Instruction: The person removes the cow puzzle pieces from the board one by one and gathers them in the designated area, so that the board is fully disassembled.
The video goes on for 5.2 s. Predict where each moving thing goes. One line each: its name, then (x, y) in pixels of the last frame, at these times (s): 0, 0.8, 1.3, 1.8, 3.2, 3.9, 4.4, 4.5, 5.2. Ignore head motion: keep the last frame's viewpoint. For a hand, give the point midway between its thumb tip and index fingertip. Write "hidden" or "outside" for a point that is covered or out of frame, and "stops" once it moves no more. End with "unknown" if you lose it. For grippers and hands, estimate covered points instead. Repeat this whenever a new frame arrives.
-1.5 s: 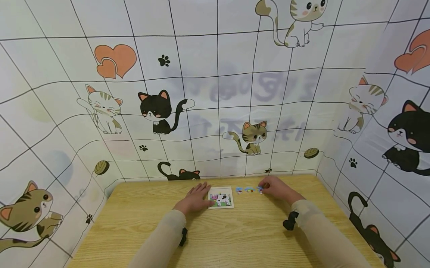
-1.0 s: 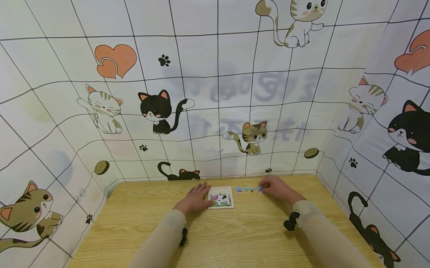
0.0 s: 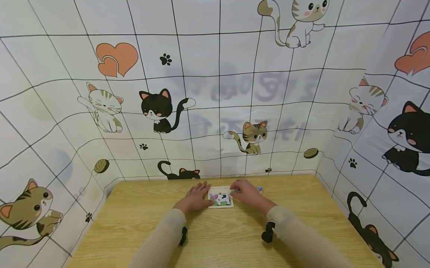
pink cow face puzzle piece: (214, 197) (214, 197) (214, 196) (214, 196) (219, 192) (228, 192) (235, 193) (235, 193) (241, 194)
right hand: (233, 192) (216, 196) (215, 197) (215, 197) (219, 194) (229, 193) (236, 194) (237, 194) (242, 195)

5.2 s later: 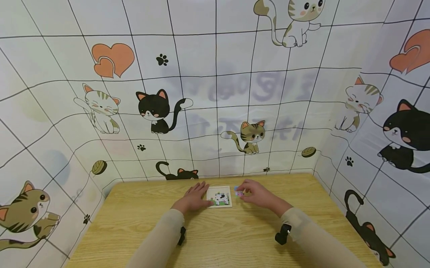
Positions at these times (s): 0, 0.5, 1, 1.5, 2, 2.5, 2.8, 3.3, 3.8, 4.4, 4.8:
right hand: (241, 194) (242, 197) (241, 198) (240, 198) (241, 199) (241, 198) (236, 196) (223, 196) (219, 197) stops

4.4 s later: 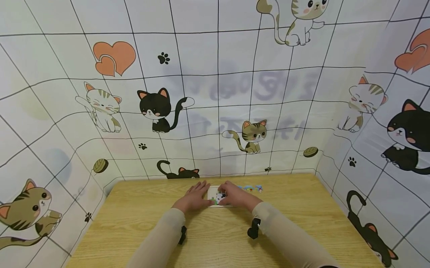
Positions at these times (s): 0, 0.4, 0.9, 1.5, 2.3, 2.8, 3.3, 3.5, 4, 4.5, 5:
white cow body puzzle piece: (220, 196) (220, 195) (220, 194) (225, 193) (237, 192) (244, 193) (248, 194) (248, 194) (250, 196) stops
right hand: (220, 198) (221, 195) (222, 195) (228, 194) (239, 192) (247, 192) (251, 192) (252, 193) (253, 196) stops

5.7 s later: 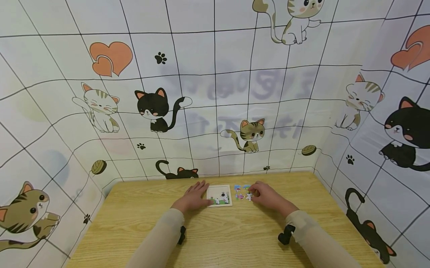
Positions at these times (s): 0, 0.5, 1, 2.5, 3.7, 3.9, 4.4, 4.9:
black-spotted cow rear puzzle piece: (225, 194) (225, 194) (225, 194) (224, 194) (228, 192) (230, 192) (236, 192) (243, 191)
right hand: (252, 195) (249, 195) (233, 194) (225, 197) (230, 193) (232, 193) (239, 193) (245, 192)

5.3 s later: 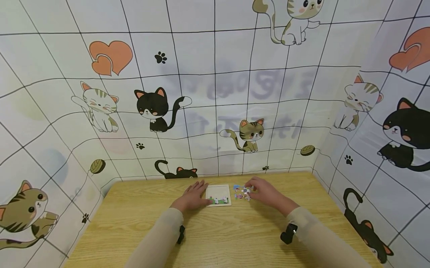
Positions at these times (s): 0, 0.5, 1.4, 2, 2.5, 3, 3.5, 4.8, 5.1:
black-spotted cow rear puzzle piece: (247, 191) (253, 190) (257, 194) (258, 195) (259, 195) (258, 195) hidden (259, 195) (259, 195)
right hand: (250, 192) (256, 192) (261, 195) (260, 196) (260, 196) (261, 196) (254, 194) (214, 200) (214, 201)

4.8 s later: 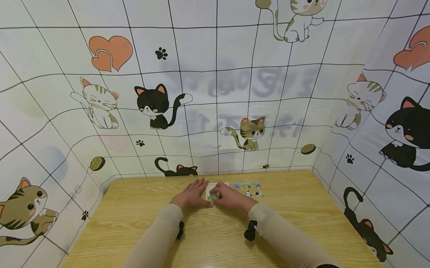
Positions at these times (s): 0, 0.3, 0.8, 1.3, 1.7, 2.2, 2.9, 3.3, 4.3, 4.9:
green grass corner puzzle piece: (211, 199) (211, 199) (211, 198) (211, 198) (213, 198) (221, 196) (234, 198) (238, 199) (240, 202) (241, 204)
right hand: (214, 198) (214, 199) (213, 199) (214, 199) (216, 198) (224, 196) (237, 198) (241, 198) (243, 202) (243, 203)

